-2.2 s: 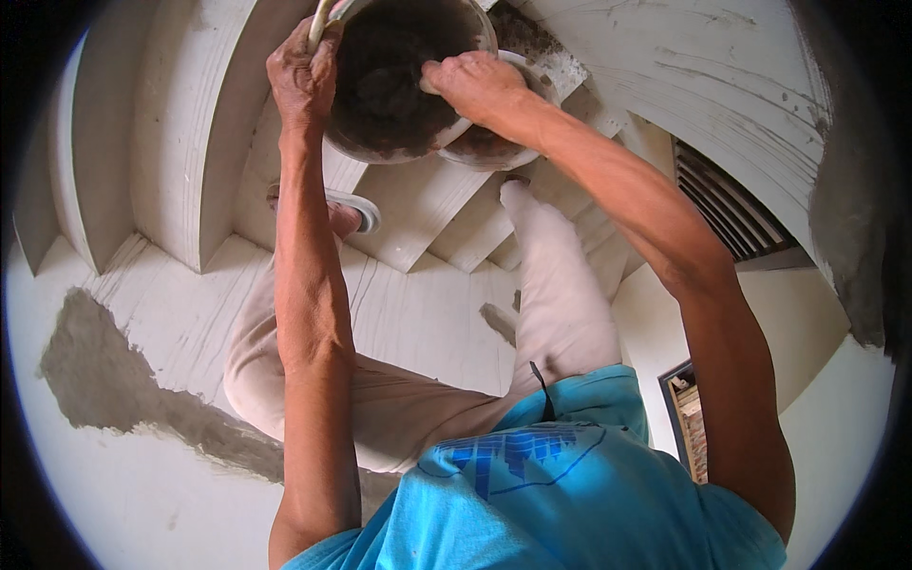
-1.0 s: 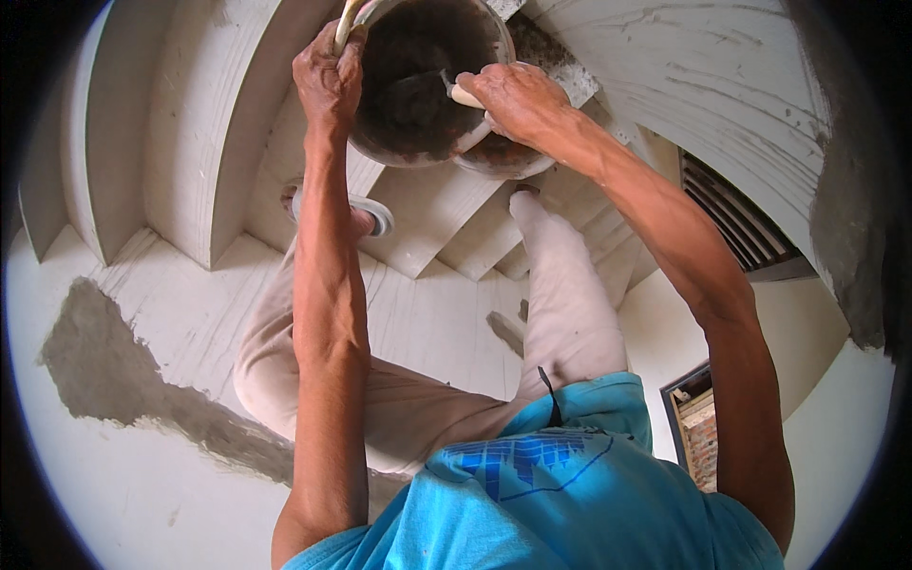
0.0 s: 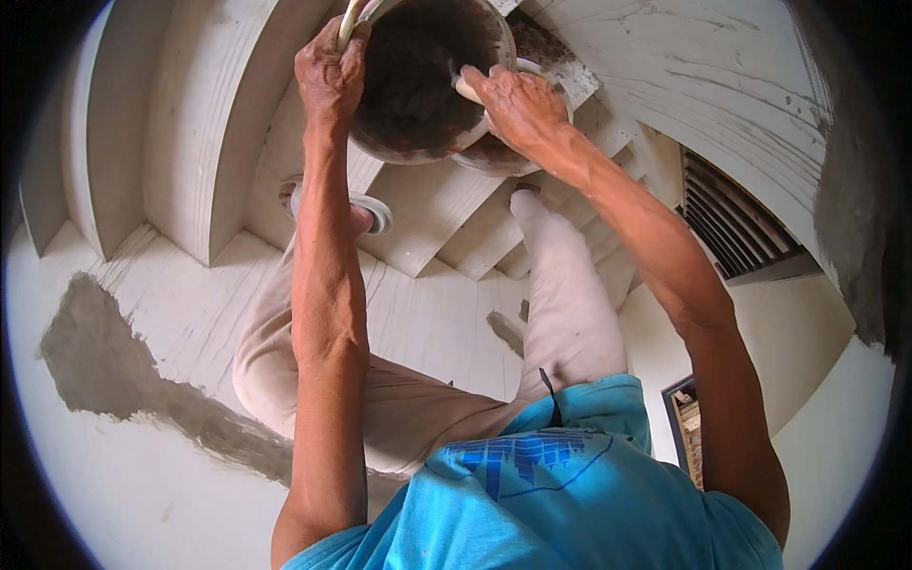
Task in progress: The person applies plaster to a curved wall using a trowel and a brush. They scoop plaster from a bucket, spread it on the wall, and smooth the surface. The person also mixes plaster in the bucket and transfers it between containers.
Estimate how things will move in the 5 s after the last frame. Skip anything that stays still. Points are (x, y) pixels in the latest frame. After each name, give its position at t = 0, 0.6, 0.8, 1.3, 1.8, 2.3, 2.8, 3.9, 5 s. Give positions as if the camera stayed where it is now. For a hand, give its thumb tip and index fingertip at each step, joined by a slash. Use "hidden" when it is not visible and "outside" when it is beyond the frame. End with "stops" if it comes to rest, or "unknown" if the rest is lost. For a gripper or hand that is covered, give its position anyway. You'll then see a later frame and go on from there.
steel trowel with wooden handle: (452, 71) (444, 67) (454, 90) (456, 57) (459, 83) (455, 75) (459, 61) (444, 78) (413, 79)
paint brush with pale handle: (351, 17) (346, 18) (353, 18) (352, 19) (365, 9) (363, 19) (365, 15) (345, 12) (321, 13)
left hand: (368, 25)/(360, 20) (360, 27)/(353, 26) (367, 23)/(359, 21) (364, 26)/(356, 24) (375, 24)/(366, 22) (377, 25)/(366, 20) (376, 29)/(367, 21) (354, 31)/(348, 29) (332, 43)/(330, 46)
right hand: (498, 101)/(473, 72) (489, 97)/(468, 68) (485, 108)/(464, 79) (495, 85)/(474, 60) (492, 110)/(472, 85) (490, 101)/(471, 74) (505, 89)/(483, 63) (486, 98)/(476, 81) (454, 108)/(433, 80)

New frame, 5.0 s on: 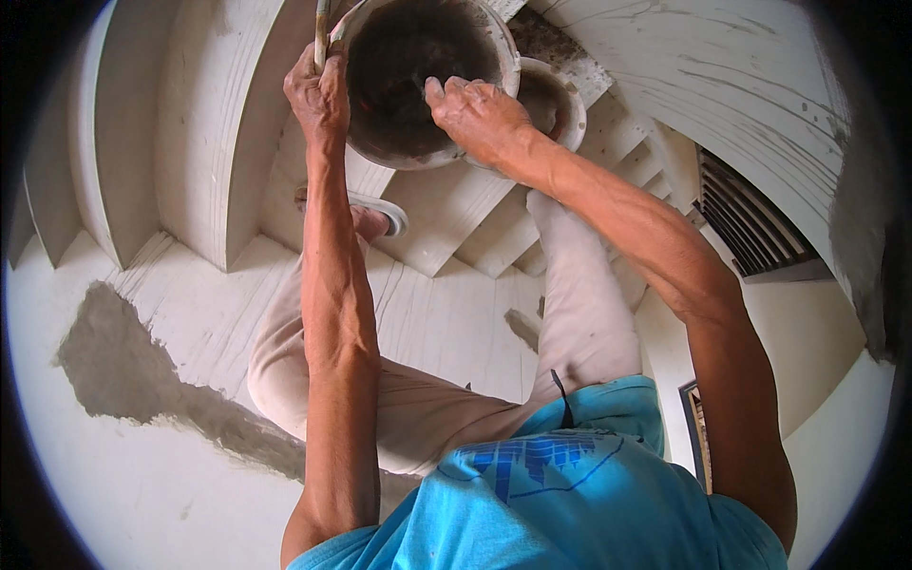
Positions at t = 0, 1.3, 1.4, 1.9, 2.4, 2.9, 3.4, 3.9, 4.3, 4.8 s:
steel trowel with wooden handle: (420, 84) (447, 137) (445, 147) (468, 123) (446, 134) (436, 140) (468, 130) (493, 72) (477, 65) (492, 78)
paint brush with pale handle: (322, 21) (337, 45) (342, 43) (336, 33) (353, 34) (350, 39) (346, 39) (354, 40) (381, 36) (358, 39)
white plaster bucket with wire handle: (428, 80) (442, 92) (445, 93) (441, 89) (447, 90) (447, 91) (445, 91) (443, 89) (453, 87) (440, 86)
left hand: (336, 51)/(334, 54) (362, 84)/(358, 83) (365, 82)/(360, 80) (365, 72)/(361, 69) (371, 78)/(368, 71) (371, 81)/(369, 77) (367, 78)/(363, 66) (372, 71)/(367, 66) (396, 58)/(388, 55) (377, 66)/(371, 65)
right hand: (463, 111)/(442, 84) (473, 193)/(456, 153) (467, 199)/(451, 157) (497, 161)/(486, 147) (463, 155)/(464, 155) (453, 154)/(451, 152) (491, 160)/(480, 145) (524, 104)/(505, 64) (491, 91)/(494, 87) (517, 92)/(519, 81)

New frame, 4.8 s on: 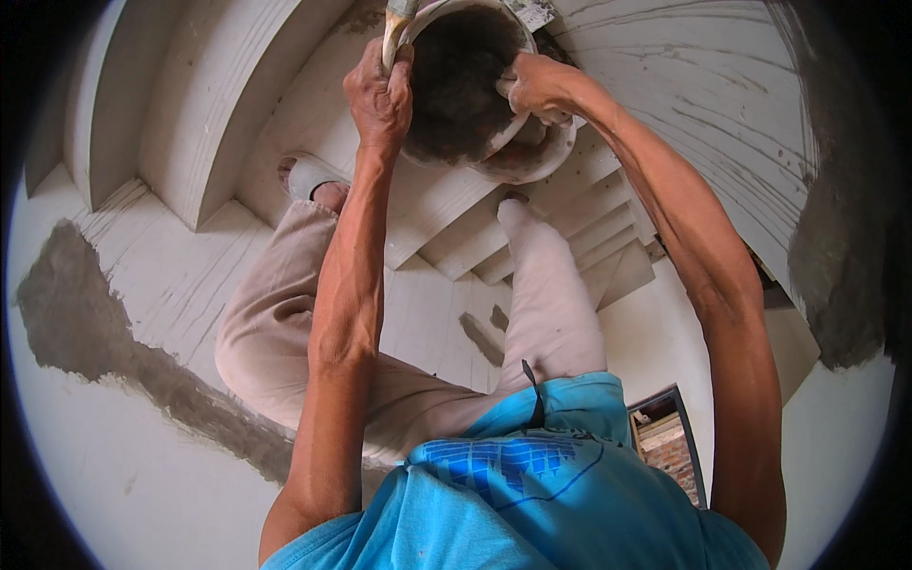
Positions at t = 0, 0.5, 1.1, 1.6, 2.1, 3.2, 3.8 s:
steel trowel with wooden handle: (502, 85) (491, 112) (489, 101) (480, 51) (483, 61) (497, 68) (493, 88)
paint brush with pale handle: (398, 20) (406, 18) (374, 18) (379, 23) (372, 18) (383, 21) (376, 17)
left hand: (408, 49)/(401, 48) (416, 46)/(408, 41) (389, 45)/(383, 47) stops
right hand: (523, 103)/(525, 93) (504, 128)/(500, 117) (515, 141)/(494, 101) (502, 90)/(492, 57) (503, 101)/(494, 71) (519, 106)/(514, 81) (536, 139)/(509, 101)

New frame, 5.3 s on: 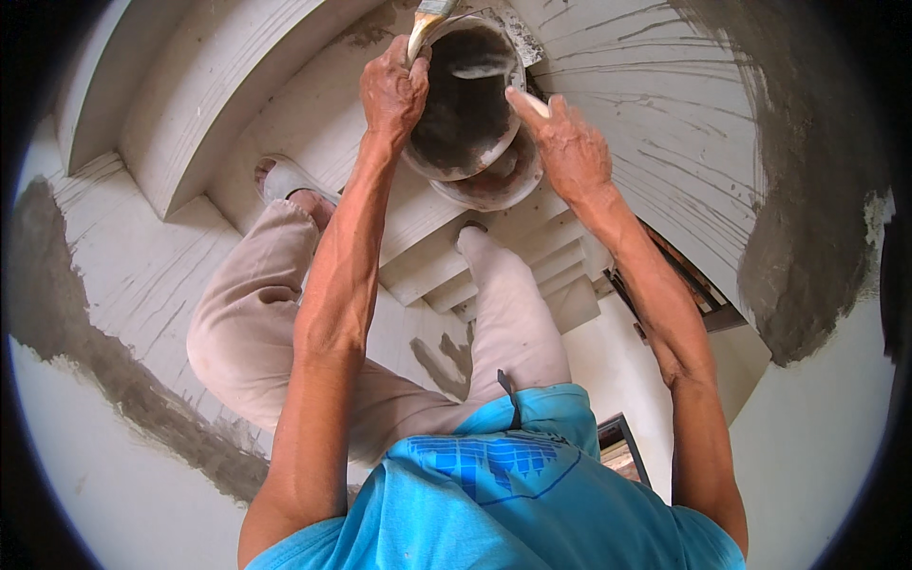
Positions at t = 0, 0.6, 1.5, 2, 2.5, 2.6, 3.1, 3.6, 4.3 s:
steel trowel with wooden handle: (503, 78) (513, 84) (509, 124) (484, 137) (492, 150) (494, 153) (513, 170) (548, 195) (478, 163)
paint brush with pale handle: (426, 20) (437, 23) (389, 24) (349, 32) (329, 41) (328, 42) (326, 44) (323, 52) (342, 60)
white plaster bucket with wire handle: (459, 97) (460, 100) (450, 94) (434, 87) (426, 87) (424, 87) (421, 85) (420, 78) (431, 88)
left hand: (426, 51)/(416, 51) (435, 54)/(423, 53) (397, 55)/(390, 53) (362, 50)/(354, 66) (345, 58)/(340, 71) (344, 58)/(340, 71) (343, 58)/(338, 71) (340, 62)/(336, 71) (353, 61)/(345, 68)
right hand: (550, 133)/(512, 90) (554, 137)/(532, 95) (540, 181)/(541, 165) (526, 197)/(527, 167) (543, 208)/(543, 185) (547, 214)/(547, 191) (561, 235)/(561, 211) (596, 257)/(596, 232) (520, 211)/(498, 205)

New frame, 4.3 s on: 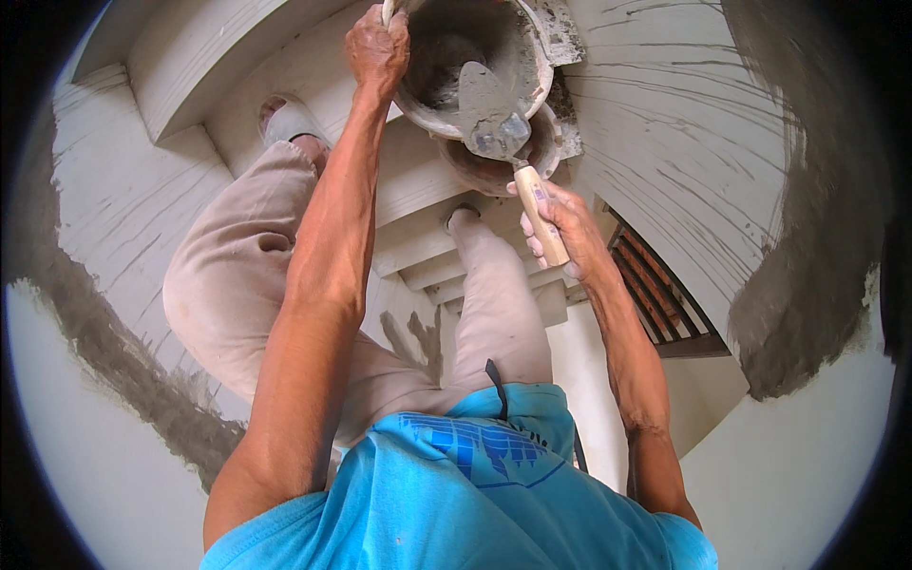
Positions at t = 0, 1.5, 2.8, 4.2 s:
steel trowel with wooden handle: (507, 142) (517, 162) (539, 69) (525, 110)
paint brush with pale handle: (388, 9) (422, 19) hidden outside
white plaster bucket with wire handle: (470, 58) (486, 68) (485, 70) (448, 64)
left hand: (399, 12)/(387, 18) (435, 6)/(424, 13) (434, 6)/(424, 13) (374, 27)/(365, 38)
right hand: (540, 200)/(516, 189) (549, 258)/(554, 192) (598, 132)/(580, 85) (558, 182)/(555, 170)

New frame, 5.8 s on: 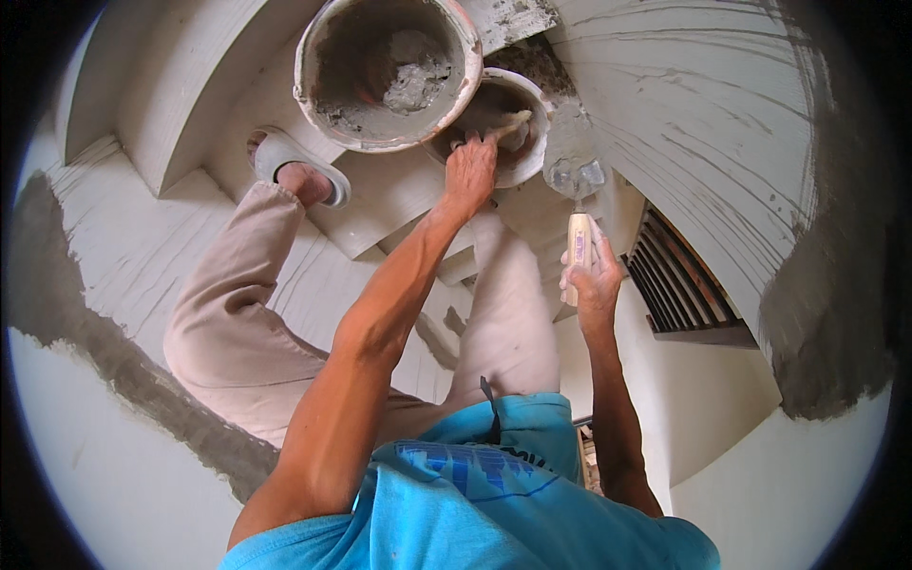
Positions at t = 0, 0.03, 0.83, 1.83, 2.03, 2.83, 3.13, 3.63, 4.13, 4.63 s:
steel trowel with wooden handle: (576, 182) (575, 183) (568, 179) (509, 118) (442, 112) (410, 137) (425, 151) (439, 161) (447, 121) (430, 113)
paint brush with pale handle: (509, 125) (507, 123) hidden (331, 122) (354, 147) (379, 135) (393, 122) (370, 114) (359, 88) (400, 117)
left hand: (484, 161)/(486, 140) (484, 158)/(486, 137) (508, 119)/(501, 118) (297, 207)/(294, 179) (308, 223)/(305, 187) (333, 193)/(349, 157) (350, 170)/(361, 138) (344, 146)/(341, 138) (308, 135)/(318, 125) (342, 160)/(365, 133)
right hand: (574, 270)/(584, 221) (574, 271)/(583, 222) (564, 264)/(576, 217) (522, 227)/(526, 162) (469, 204)/(469, 150) (431, 218)/(437, 168) (440, 227)/(446, 177) (462, 250)/(465, 197) (475, 193)/(466, 154) (453, 183)/(444, 147)

